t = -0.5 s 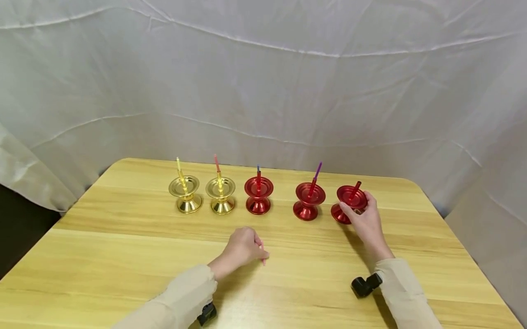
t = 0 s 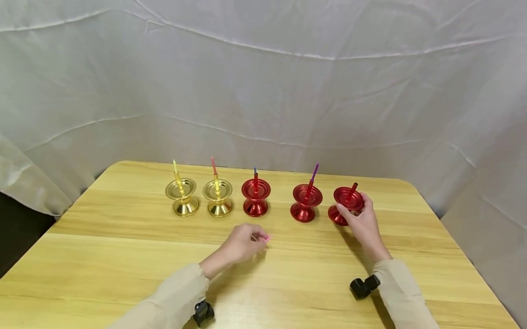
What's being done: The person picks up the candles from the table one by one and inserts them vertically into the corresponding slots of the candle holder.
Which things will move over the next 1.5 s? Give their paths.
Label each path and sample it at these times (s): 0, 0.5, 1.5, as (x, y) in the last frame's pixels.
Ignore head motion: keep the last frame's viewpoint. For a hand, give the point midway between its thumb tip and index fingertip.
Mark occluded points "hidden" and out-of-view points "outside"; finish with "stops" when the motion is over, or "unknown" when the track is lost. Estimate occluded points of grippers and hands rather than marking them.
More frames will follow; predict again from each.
pink candle: (267, 239) (303, 205) (359, 173)
left hand: (269, 243) (306, 207) (362, 171)

